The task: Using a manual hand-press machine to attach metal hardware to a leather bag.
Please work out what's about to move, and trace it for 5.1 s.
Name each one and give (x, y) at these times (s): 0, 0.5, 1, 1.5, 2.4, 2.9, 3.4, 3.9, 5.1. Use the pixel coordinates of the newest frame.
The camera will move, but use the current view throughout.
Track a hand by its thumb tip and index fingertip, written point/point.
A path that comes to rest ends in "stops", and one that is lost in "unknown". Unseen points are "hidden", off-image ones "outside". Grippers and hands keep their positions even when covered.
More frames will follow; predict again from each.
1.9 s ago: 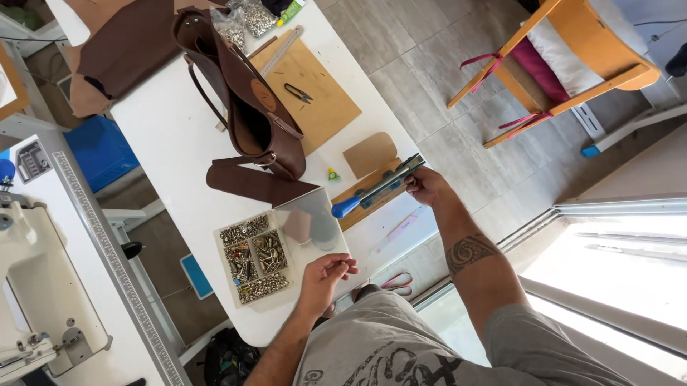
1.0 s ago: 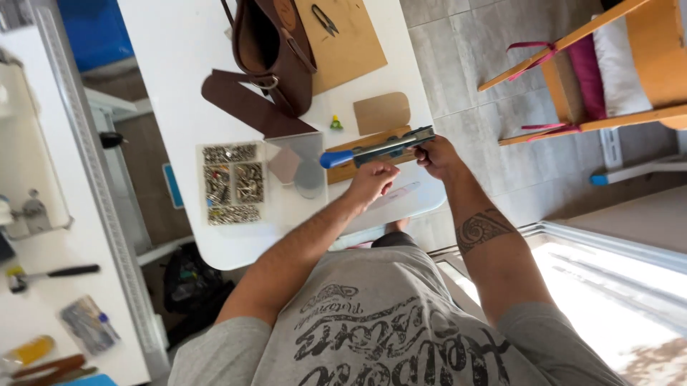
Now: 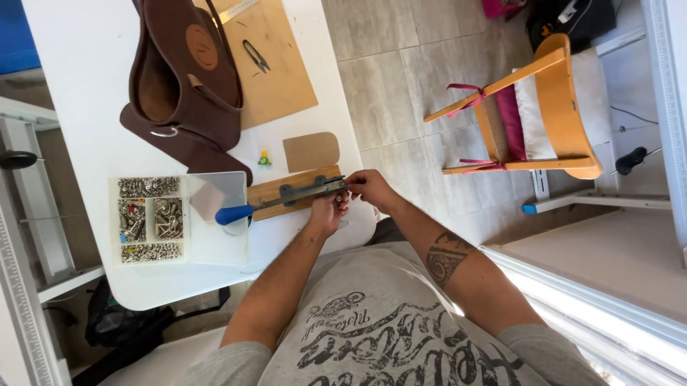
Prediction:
left hand: (339, 190)/(346, 193) (331, 182)/(340, 183) (341, 182)/(337, 181) (345, 184)/(341, 187) (346, 183)/(345, 184) (344, 181)/(342, 182) (336, 189)/(332, 186) (332, 193)/(334, 185) (334, 190)/(337, 190)
right hand: (349, 188)/(345, 184) (358, 183)/(352, 186) (348, 178)/(339, 174) (348, 184)/(342, 181) (349, 180)/(337, 172) (351, 176)/(340, 170) (345, 180)/(333, 176) (346, 180)/(338, 172) (340, 179)/(330, 179)

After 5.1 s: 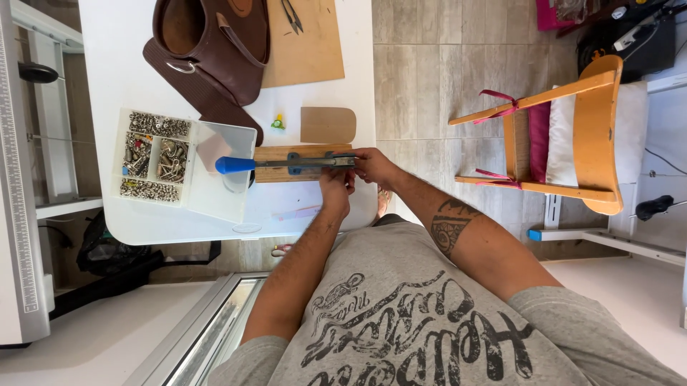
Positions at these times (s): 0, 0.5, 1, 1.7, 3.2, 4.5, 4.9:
small brass press die: hidden hidden hidden hidden hidden (379, 176) (367, 183)
left hand: (341, 168)/(344, 168) (331, 170)/(334, 171) (332, 171)/(334, 170) (338, 164)/(340, 166) (334, 174)/(336, 170) (340, 177)/(352, 175) (348, 172)/(358, 171)
right hand: (349, 159)/(339, 157) (344, 167)/(339, 159) (352, 162)/(347, 155) (351, 147)/(352, 161) (351, 162)/(345, 154) (376, 168)/(373, 165) (349, 184)/(347, 180)

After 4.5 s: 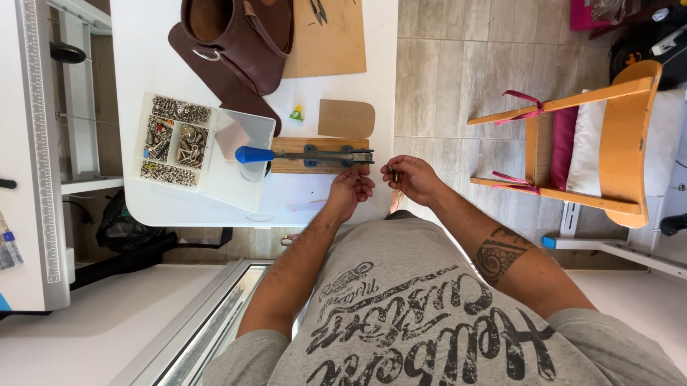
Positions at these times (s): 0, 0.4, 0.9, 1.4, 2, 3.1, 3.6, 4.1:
small brass press die: (395, 175) (382, 181) (366, 189) (349, 197) (350, 194) (345, 194) stops
left hand: (355, 172)/(368, 171) (364, 168)/(373, 168) (346, 172)/(369, 177) (353, 180)/(363, 176) (340, 177)/(364, 174) stops
right hand: (392, 166)/(389, 163) (364, 180)/(362, 176) (352, 189)/(350, 186) (379, 159)/(375, 154) (366, 155)/(361, 153) stops

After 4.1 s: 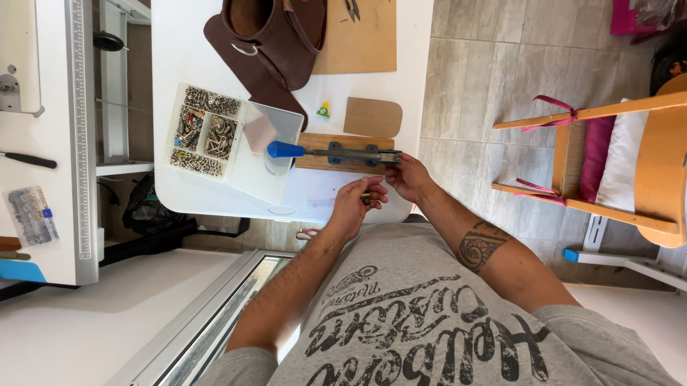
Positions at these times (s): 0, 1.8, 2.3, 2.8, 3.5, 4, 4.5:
small brass press die: (366, 196) hidden hidden hidden (372, 182) (365, 179) (361, 177)

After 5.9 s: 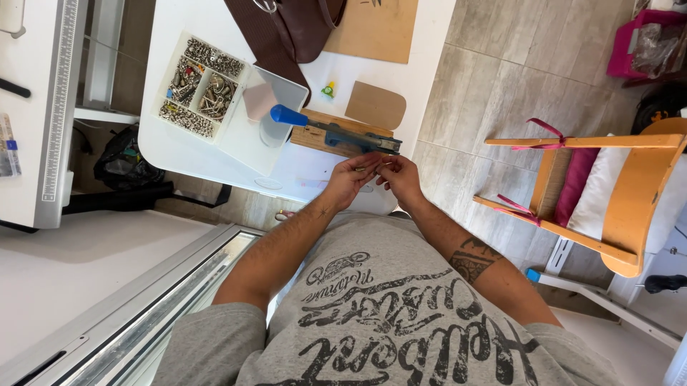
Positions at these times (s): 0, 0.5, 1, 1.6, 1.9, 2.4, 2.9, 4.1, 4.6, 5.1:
left hand: (372, 172)/(373, 153) (364, 161)/(369, 150) (342, 147)/(375, 154) (349, 156)/(369, 170) (350, 160)/(364, 175) (352, 164)/(361, 176) (366, 170)/(371, 178) (357, 155)/(371, 175) (254, 133)/(256, 118) (209, 86)/(211, 83)
right hand: (378, 169)/(383, 161) (389, 165)/(385, 161) (369, 174)/(374, 167) (379, 165)/(382, 161) (381, 153)/(388, 154) (385, 153)/(392, 154) (384, 153)/(395, 154) (396, 160)/(371, 167) (407, 181)/(396, 187) (400, 183)/(392, 189)

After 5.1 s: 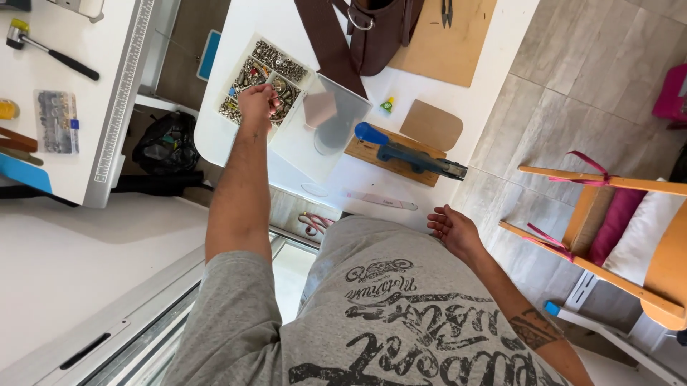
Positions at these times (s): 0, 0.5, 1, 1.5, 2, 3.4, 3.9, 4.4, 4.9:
brown leather bag: (382, 30) (382, 30) (382, 30) (382, 30) (382, 30) hidden hidden (655, 221) (548, 278)
clear plastic hardware box with hinged lid: (281, 94) (281, 94) (281, 94) (268, 90) (268, 84) (241, 88) stops
left hand: (267, 88)/(269, 85) (233, 65)/(248, 67) (250, 75)/(249, 83) (275, 134)/(293, 111) (279, 95)/(259, 65) unknown
right hand: (445, 205)/(435, 209) (441, 209)/(429, 213) (438, 209)/(427, 214) (436, 210)/(425, 213) (436, 213)/(426, 216) (461, 185)/(460, 174) (531, 187)/(528, 178) outside (596, 252)/(592, 241)

